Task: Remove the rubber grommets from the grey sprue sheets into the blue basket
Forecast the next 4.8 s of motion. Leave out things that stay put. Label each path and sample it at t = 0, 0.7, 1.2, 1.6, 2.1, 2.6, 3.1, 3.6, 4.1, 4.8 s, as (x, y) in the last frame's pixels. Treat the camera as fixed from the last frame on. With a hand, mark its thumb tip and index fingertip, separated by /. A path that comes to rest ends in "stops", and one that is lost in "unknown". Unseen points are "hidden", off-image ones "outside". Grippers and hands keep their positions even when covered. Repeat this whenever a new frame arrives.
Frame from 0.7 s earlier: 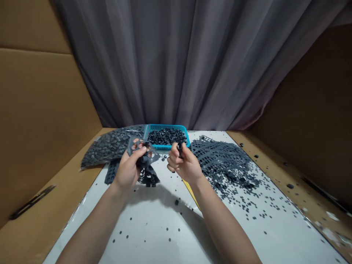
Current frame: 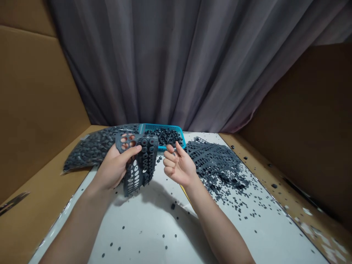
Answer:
grey perforated rubber sprue sheet: (139, 161) (143, 170) (144, 172) (142, 167) (142, 163) (154, 197) (152, 222) (151, 212) (150, 223) (150, 213)
left hand: (143, 145)/(137, 140) (149, 153)/(146, 144) (150, 154)/(147, 145) (144, 147)/(139, 141) (146, 147)/(144, 143) (166, 182)/(165, 177) (159, 194)/(156, 206) (150, 192)/(148, 202) (154, 197)/(149, 210) (147, 189)/(146, 196)
right hand: (175, 142)/(174, 152) (171, 166)/(180, 172) (178, 161)/(181, 170) (173, 141)/(172, 143) (167, 131)/(165, 130) (163, 191)/(175, 191) (167, 197)/(170, 204) (170, 197)/(169, 195) (158, 220)/(163, 214) (176, 197)/(166, 188)

